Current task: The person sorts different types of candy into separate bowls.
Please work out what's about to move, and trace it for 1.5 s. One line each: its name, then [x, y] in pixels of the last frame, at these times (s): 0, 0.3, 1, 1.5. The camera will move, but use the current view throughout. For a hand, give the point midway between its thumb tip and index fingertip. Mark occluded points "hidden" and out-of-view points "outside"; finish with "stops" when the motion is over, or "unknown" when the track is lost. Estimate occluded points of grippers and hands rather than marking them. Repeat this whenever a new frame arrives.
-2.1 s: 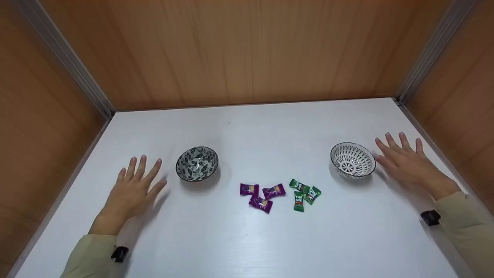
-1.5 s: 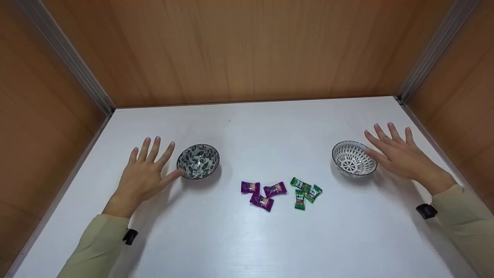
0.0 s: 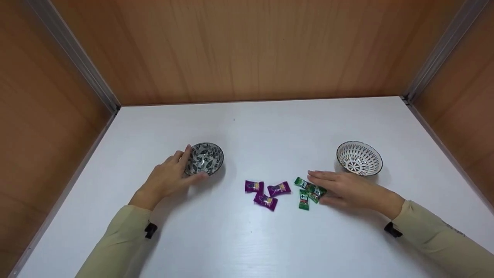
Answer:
green wrapped candy: [317, 194] [317, 194] [314, 193] [304, 186]
right hand: [311, 191] [311, 193] [311, 197] [301, 187]

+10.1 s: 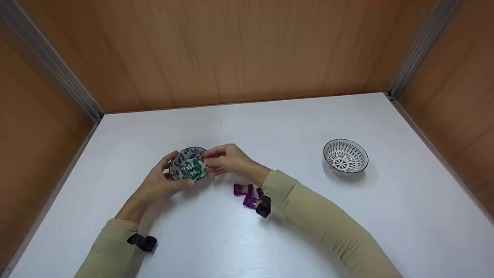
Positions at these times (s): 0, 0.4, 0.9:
right hand: [200, 160] [207, 160] [220, 164]

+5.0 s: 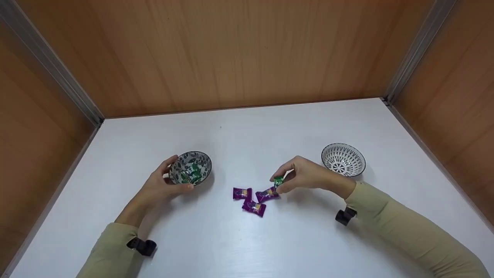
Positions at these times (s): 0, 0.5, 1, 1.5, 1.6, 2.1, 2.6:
green wrapped candy: [277, 182] [272, 180] [267, 180] [255, 181] [252, 180] [244, 175] [230, 167]
right hand: [271, 188] [267, 183] [262, 182] [250, 181] [248, 179] [240, 174] [224, 165]

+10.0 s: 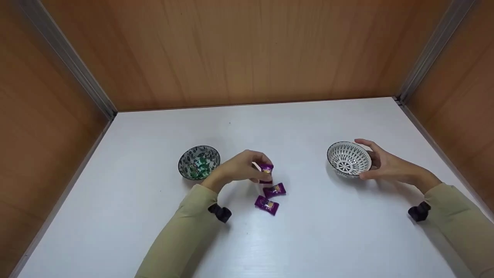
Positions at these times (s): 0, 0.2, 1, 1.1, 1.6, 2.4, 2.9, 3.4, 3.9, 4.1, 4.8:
purple wrapped candy: [266, 173] [281, 165] [327, 156] [332, 157] [344, 159] [347, 164] stops
left hand: [268, 174] [282, 166] [325, 154] [328, 153] [337, 153] [336, 154] [335, 153] [317, 154] [287, 169] [274, 178] [274, 184]

